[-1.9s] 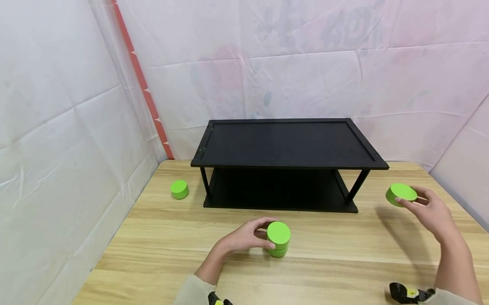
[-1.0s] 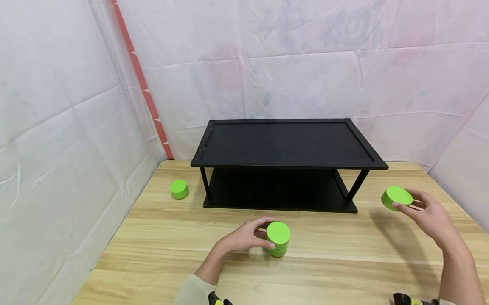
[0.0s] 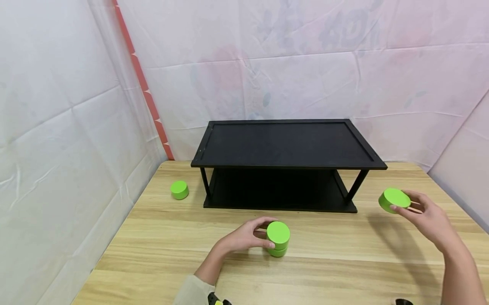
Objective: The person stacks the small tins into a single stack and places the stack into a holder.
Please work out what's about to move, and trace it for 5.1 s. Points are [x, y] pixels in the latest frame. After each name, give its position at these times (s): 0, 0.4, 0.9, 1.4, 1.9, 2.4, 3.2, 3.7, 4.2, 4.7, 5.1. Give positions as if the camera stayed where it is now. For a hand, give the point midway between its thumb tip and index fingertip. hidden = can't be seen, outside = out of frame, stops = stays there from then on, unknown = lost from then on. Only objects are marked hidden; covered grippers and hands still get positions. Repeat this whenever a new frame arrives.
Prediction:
small round green tin: [394, 201] [393, 200] [391, 200] [388, 201] [382, 202] [376, 203] [365, 201] [354, 201] [345, 201] [336, 203] [330, 204]
right hand: [405, 200] [404, 201] [402, 201] [400, 201] [393, 202] [389, 203] [376, 201] [364, 201] [355, 201] [345, 203] [338, 205]

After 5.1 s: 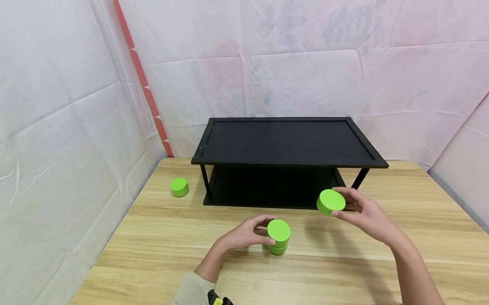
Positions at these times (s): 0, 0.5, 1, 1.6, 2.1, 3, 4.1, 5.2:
small round green tin: [331, 202] [326, 204] [321, 205] [316, 207] [310, 208] [300, 211] [288, 218] [280, 225]
right hand: [339, 203] [334, 204] [329, 205] [323, 207] [317, 209] [306, 213] [293, 220] [284, 226]

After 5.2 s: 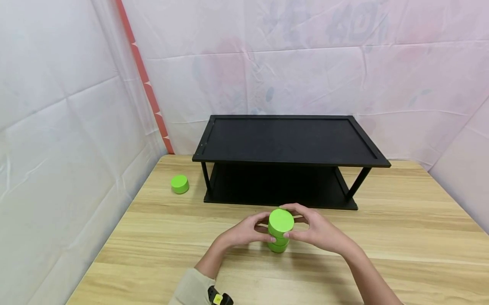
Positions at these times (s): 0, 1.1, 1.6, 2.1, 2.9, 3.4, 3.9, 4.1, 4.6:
left hand: [283, 230] [283, 229] [283, 229] [283, 228] [281, 229] [261, 219] [236, 201] [226, 194] [203, 181]

